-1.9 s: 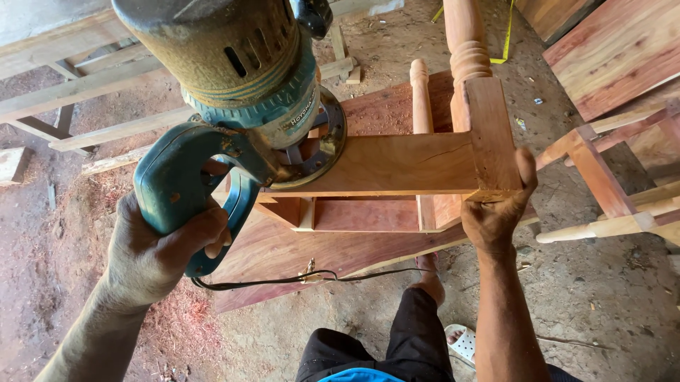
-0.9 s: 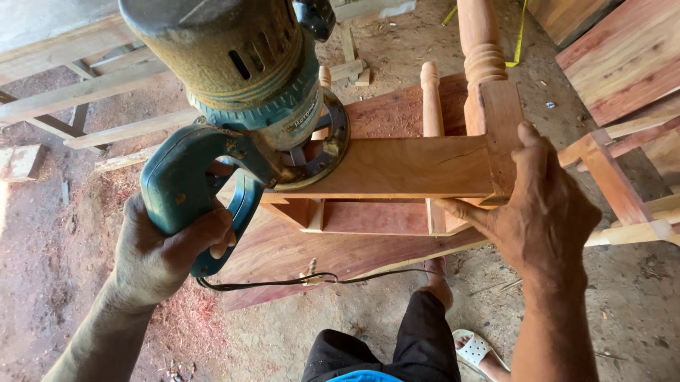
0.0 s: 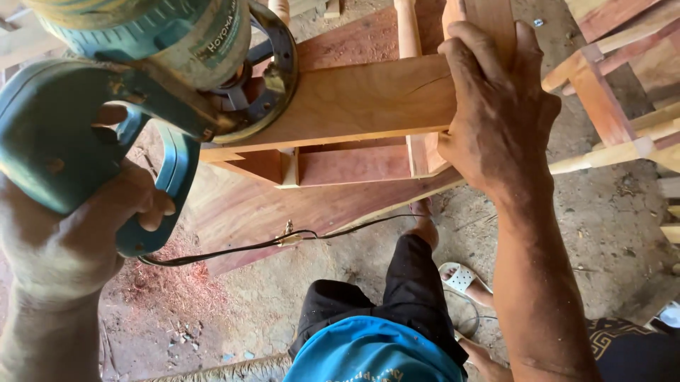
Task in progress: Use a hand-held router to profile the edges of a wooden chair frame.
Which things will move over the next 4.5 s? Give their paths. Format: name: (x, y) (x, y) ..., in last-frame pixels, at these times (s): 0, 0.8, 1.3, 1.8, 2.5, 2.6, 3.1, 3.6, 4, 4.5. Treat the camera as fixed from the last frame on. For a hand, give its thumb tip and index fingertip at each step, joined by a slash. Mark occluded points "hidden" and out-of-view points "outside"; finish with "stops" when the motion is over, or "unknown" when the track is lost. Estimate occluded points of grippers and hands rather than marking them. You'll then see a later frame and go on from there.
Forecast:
teal hand-held router: (149, 58) (151, 70) (154, 45) (156, 43) (155, 16) (158, 15) (171, 8) outside outside outside
wooden chair frame with turned legs: (356, 106) (355, 108) (355, 113) (353, 113) (355, 115) (355, 115) (362, 125) stops
left hand: (131, 183)/(102, 99) (127, 162)/(121, 96) (139, 152)/(133, 97) (142, 143)/(134, 86) (142, 139)/(134, 81) (143, 140)/(135, 80) (156, 138)/(151, 83) (167, 131)/(161, 71) (167, 130)/(164, 65) (159, 127)/(155, 66)
right hand: (456, 124)/(447, 47) (460, 124)/(447, 55) (464, 131)/(454, 56) (461, 137)/(454, 56) (465, 141)/(458, 56) (465, 143)/(459, 52) (464, 154)/(469, 61) (474, 155)/(480, 61) (468, 158)/(479, 62) (467, 155)/(476, 65)

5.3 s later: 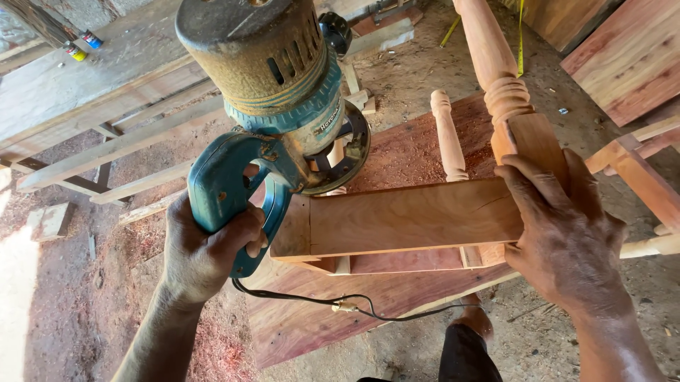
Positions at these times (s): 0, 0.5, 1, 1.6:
teal hand-held router: (276, 122) (276, 122) (223, 182) (21, 361)
wooden chair frame with turned legs: (409, 218) (410, 218) (411, 205) (401, 203)
left hand: (252, 223)/(255, 177) (254, 222)/(253, 172) (224, 314)/(212, 248) outside
right hand: (514, 252)/(507, 170) (507, 247)/(505, 169) (508, 237)/(505, 164) (473, 230)/(478, 154)

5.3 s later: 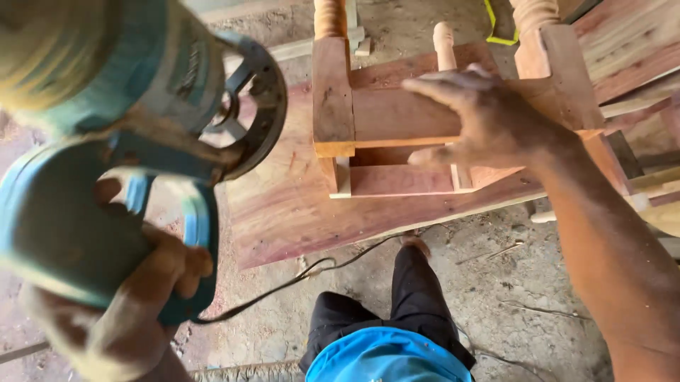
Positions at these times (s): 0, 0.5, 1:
teal hand-held router: (117, 122) (425, 19) (275, 75)
wooden chair frame with turned legs: (446, 117) (494, 135) (494, 135)
left hand: (166, 254)/(112, 206) (399, 139)/(387, 62) (255, 173)/(237, 114)
right hand: (420, 164)/(410, 78) (458, 34)/outside outside

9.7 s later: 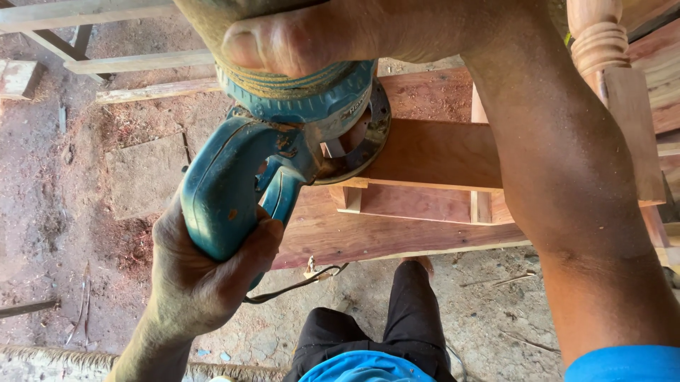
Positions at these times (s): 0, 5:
teal hand-held router: (292, 117) (312, 92)
right hand: (309, 67)/(299, 31) (288, 109)/outside

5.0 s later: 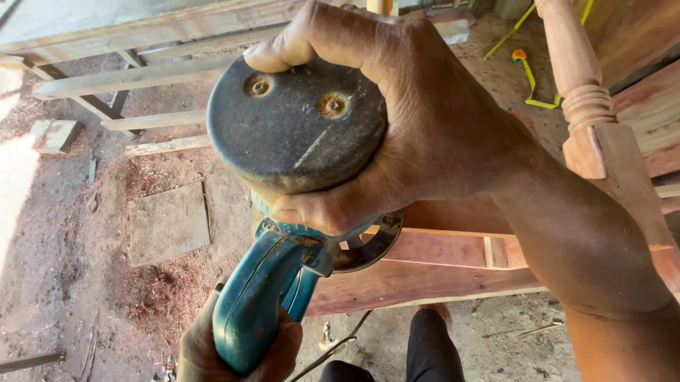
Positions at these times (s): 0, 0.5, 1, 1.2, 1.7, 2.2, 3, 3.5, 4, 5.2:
teal hand-held router: (303, 207) (287, 210) (301, 212) (295, 202) (297, 194) (297, 186) (303, 172) (299, 158) (303, 147) (311, 134)
right hand: (283, 223)/(255, 77) (284, 212)/(250, 75) (291, 215)/(252, 77) (287, 209)/(242, 71) (288, 186)/(251, 61) (290, 179)/(260, 62) (294, 162)/(266, 43) (287, 142)/(275, 32) (287, 122)/(285, 14) (299, 104)/(294, 0)

